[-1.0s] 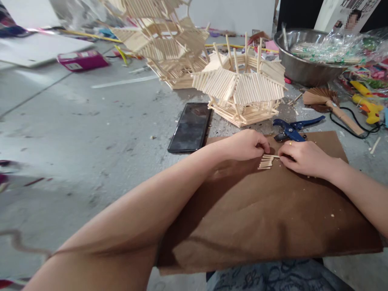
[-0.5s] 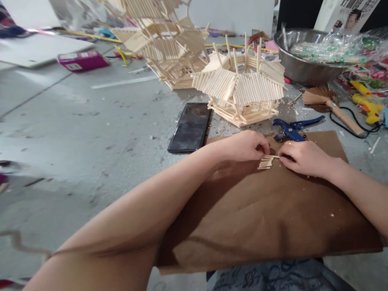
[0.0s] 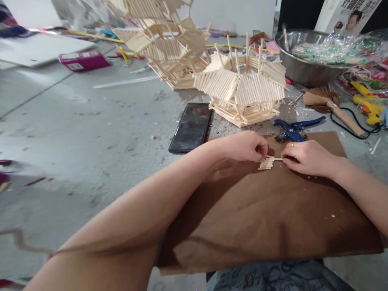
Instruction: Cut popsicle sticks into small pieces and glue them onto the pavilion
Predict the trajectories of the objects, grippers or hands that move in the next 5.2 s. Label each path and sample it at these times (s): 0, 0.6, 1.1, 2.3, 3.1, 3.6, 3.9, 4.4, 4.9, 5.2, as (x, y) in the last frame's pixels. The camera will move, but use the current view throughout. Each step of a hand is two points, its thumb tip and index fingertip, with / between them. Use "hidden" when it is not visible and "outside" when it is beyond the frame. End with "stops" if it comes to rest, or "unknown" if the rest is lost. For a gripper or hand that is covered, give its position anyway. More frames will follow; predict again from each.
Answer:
blue cutting pliers: (293, 131) (293, 131) (293, 131) (293, 131) (293, 131) (295, 132) (296, 133) (302, 120) (298, 127) (293, 130)
long wooden stick: (279, 160) (279, 160) (278, 161) (294, 122) (291, 124) (281, 114) (280, 111) (277, 105) (278, 107) (283, 113)
short wooden stick piece: (269, 158) (271, 160) hidden (284, 145) (283, 143) (274, 133) (273, 130) (270, 126) (271, 127) hidden
left hand: (260, 159)/(262, 160) (265, 159)/(268, 161) (263, 158)/(264, 159) (289, 147)/(282, 154) (289, 152)/(285, 158) (277, 138)/(274, 145) (276, 135)/(273, 144) (273, 130)/(271, 140) (272, 131)/(271, 140) (273, 136)/(272, 146)
right hand: (286, 158)/(284, 161) (284, 159)/(284, 161) (283, 159)/(284, 160) (283, 142)/(283, 144) (281, 145)/(282, 147) (294, 144)/(305, 132) (297, 146)/(306, 140) (310, 133)/(304, 118) (308, 139)/(298, 121) (306, 142)/(295, 124)

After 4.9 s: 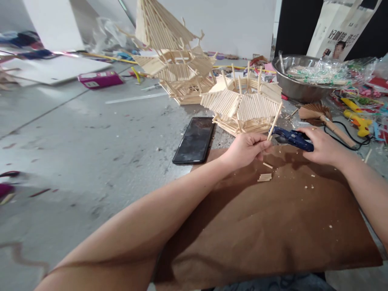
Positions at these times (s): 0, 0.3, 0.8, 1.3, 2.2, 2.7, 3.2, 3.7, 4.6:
blue cutting pliers: (294, 139) (290, 142) (288, 145) (288, 146) (287, 146) (287, 142) (287, 141) (283, 143) (283, 144)
long wooden stick: (275, 122) (280, 128) (284, 130) (284, 130) (284, 129) (282, 125) stops
short wooden stick piece: (269, 140) hidden hidden hidden hidden (272, 151) (270, 169) stops
left hand: (270, 143)/(269, 152) (271, 148)/(270, 157) (268, 152)/(271, 159) (269, 152)/(271, 159) (270, 152)/(267, 161) (272, 156)/(267, 160) (271, 145)/(270, 143) (266, 144)/(269, 149) (267, 142)/(266, 153)
right hand: (304, 150)/(294, 134) (302, 153)/(291, 136) (300, 156)/(290, 139) (299, 156)/(289, 141) (299, 154)/(293, 143) (296, 153)/(293, 145) (296, 154)/(294, 147) (293, 157)/(290, 145) (293, 157)/(289, 144)

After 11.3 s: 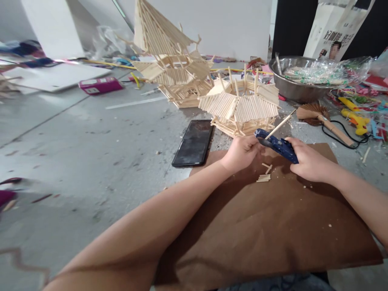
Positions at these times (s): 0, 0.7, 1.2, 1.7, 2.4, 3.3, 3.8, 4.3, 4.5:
blue cutting pliers: (278, 145) (278, 145) (279, 145) (278, 145) (278, 146) (283, 144) (282, 144) (295, 134) (297, 136)
long wooden stick: (278, 127) (277, 126) (277, 126) (277, 126) (278, 127) (285, 134) (283, 135) (280, 134) (279, 137)
left hand: (262, 144)/(262, 153) (265, 146)/(263, 157) (267, 147)/(264, 156) (269, 147)/(265, 156) (268, 147)/(264, 155) (274, 151)/(268, 161) (267, 147)/(267, 155) (272, 147)/(266, 158) (269, 151)/(265, 161)
right hand: (292, 163)/(279, 145) (291, 159)/(282, 142) (291, 159)/(283, 141) (291, 159)/(283, 142) (290, 159)/(286, 151) (295, 160)/(279, 137) (294, 159)/(279, 137) (295, 145)/(299, 126) (295, 142)/(300, 126)

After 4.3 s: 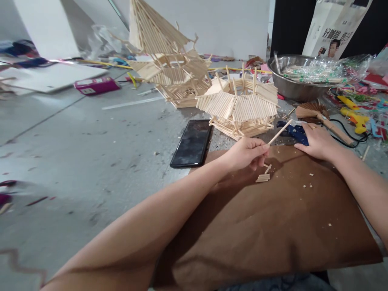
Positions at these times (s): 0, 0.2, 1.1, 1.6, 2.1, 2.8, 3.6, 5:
long wooden stick: (279, 133) (278, 137) (279, 156) (279, 157) (280, 154) (280, 165) (287, 176) (287, 176)
short cut wooden stick piece: hidden hidden hidden hidden hidden (267, 145) (276, 157) (276, 158)
left hand: (270, 147)/(265, 157) (268, 150)/(264, 161) (272, 159)/(264, 164) (271, 159)/(263, 164) (273, 157)/(266, 167) (272, 148)/(275, 148) (265, 162)/(264, 166) (277, 164)/(275, 169)
right hand: (295, 144)/(298, 125) (294, 141)/(299, 125) (278, 158)/(283, 159) (279, 157)/(283, 160) (279, 156)/(284, 160) (278, 163)/(277, 163) (280, 155)/(279, 156) (277, 159)/(276, 159)

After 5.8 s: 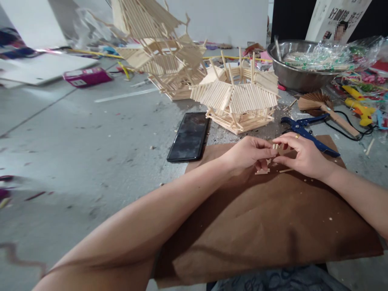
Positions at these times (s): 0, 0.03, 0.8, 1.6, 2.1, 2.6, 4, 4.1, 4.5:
blue cutting pliers: (300, 128) (300, 128) (300, 128) (300, 128) (300, 128) (300, 126) (296, 117) (285, 130) (281, 137)
short cut wooden stick piece: (277, 148) (277, 148) (278, 151) (277, 148) (272, 142) (267, 137) (268, 133) (268, 135) (264, 135)
short wooden stick piece: (273, 148) (274, 148) (275, 151) (268, 156) (265, 159) stops
left hand: (282, 153)/(277, 159) (282, 153)/(277, 159) (284, 152)/(276, 159) (271, 158)/(269, 160) (274, 146)/(273, 152) (267, 140)/(267, 145) (267, 138)/(270, 143) (264, 138)/(269, 142) (260, 140)/(267, 141)
right hand: (273, 159)/(270, 144) (273, 159)/(270, 144) (276, 158)/(267, 145) (276, 154)/(271, 142) (280, 149)/(277, 131) (306, 136)/(312, 135) (296, 140)/(291, 124) (295, 145)/(287, 126) (290, 149)/(284, 133)

